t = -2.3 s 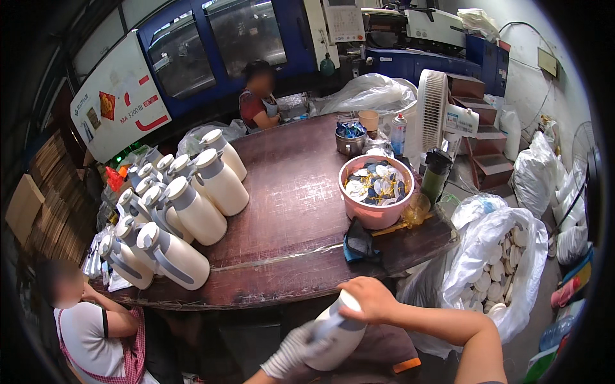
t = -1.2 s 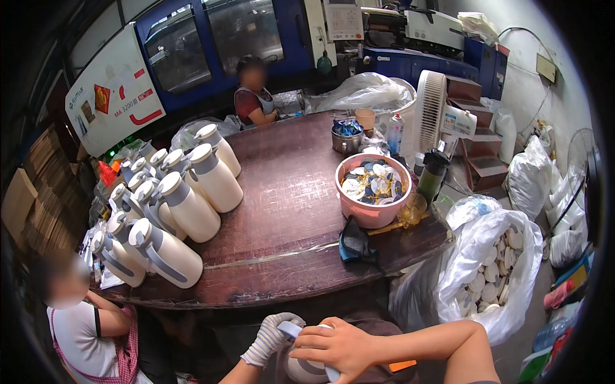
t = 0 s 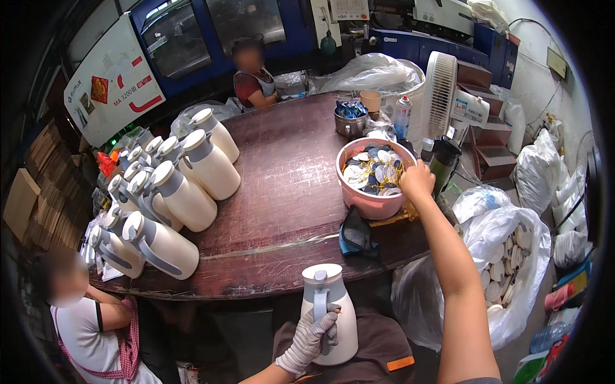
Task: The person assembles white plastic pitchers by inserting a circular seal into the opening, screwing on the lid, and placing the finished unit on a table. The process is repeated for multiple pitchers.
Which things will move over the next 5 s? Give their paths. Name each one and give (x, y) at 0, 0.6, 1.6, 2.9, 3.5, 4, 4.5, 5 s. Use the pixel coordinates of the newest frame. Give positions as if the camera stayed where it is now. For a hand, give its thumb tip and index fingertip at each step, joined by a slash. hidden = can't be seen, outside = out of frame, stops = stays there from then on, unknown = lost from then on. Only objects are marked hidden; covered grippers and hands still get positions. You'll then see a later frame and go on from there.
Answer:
white pitcher with grey handle and lid: (329, 315) (328, 316) (331, 315) (319, 322) (305, 331) (301, 334) (201, 244) (187, 225)
round blue hang tag with gold string: (404, 172) (402, 158) (303, 312) (352, 291) (336, 326) (256, 292) (189, 251) hidden
left hand: (334, 314)/(338, 310) (332, 314)/(336, 311) (297, 310)/(299, 309) (305, 323)/(304, 315) (292, 324)/(281, 311) (285, 331)/(274, 318) (188, 250)/(172, 245) (176, 248)/(162, 246)
right hand: (404, 173)/(410, 173) (413, 159)/(409, 154) (347, 321)/(336, 325) (346, 305)/(349, 301) (337, 336)/(337, 334) (335, 344)/(336, 342) (332, 344)/(333, 342) (340, 346)/(343, 343)

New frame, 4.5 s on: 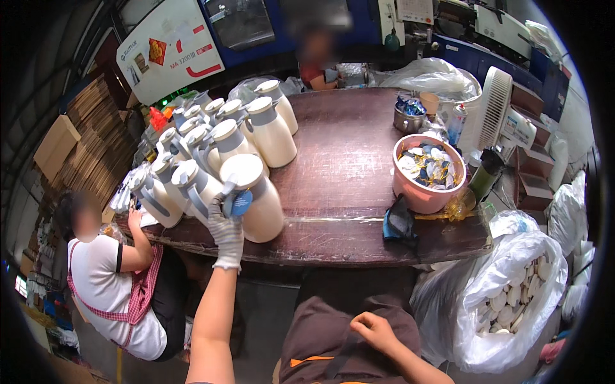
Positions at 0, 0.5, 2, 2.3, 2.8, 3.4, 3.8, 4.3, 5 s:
white pitcher with grey handle and lid: (254, 200) (241, 181) stops
left hand: (241, 202)/(225, 194) (226, 199)/(212, 195) (301, 210)/(299, 207) stops
right hand: (353, 325)/(353, 324) (357, 332)/(360, 329) (275, 325)/(272, 320) (274, 321)/(270, 315) (272, 327)/(267, 322) (269, 332)/(263, 329) (270, 330)/(264, 326) (272, 333)/(267, 329) (279, 314)/(274, 309)

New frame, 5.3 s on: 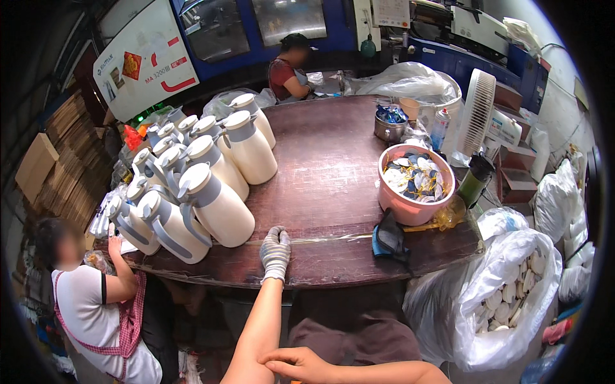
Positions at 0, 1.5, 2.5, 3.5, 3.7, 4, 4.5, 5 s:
left hand: (281, 234)/(281, 231) (351, 315)/(354, 316) stops
right hand: (270, 363)/(262, 358) (304, 365)/(305, 366) (308, 359)/(308, 367) (307, 361)/(316, 366) (307, 361)/(317, 365) (304, 360)/(310, 364) stops

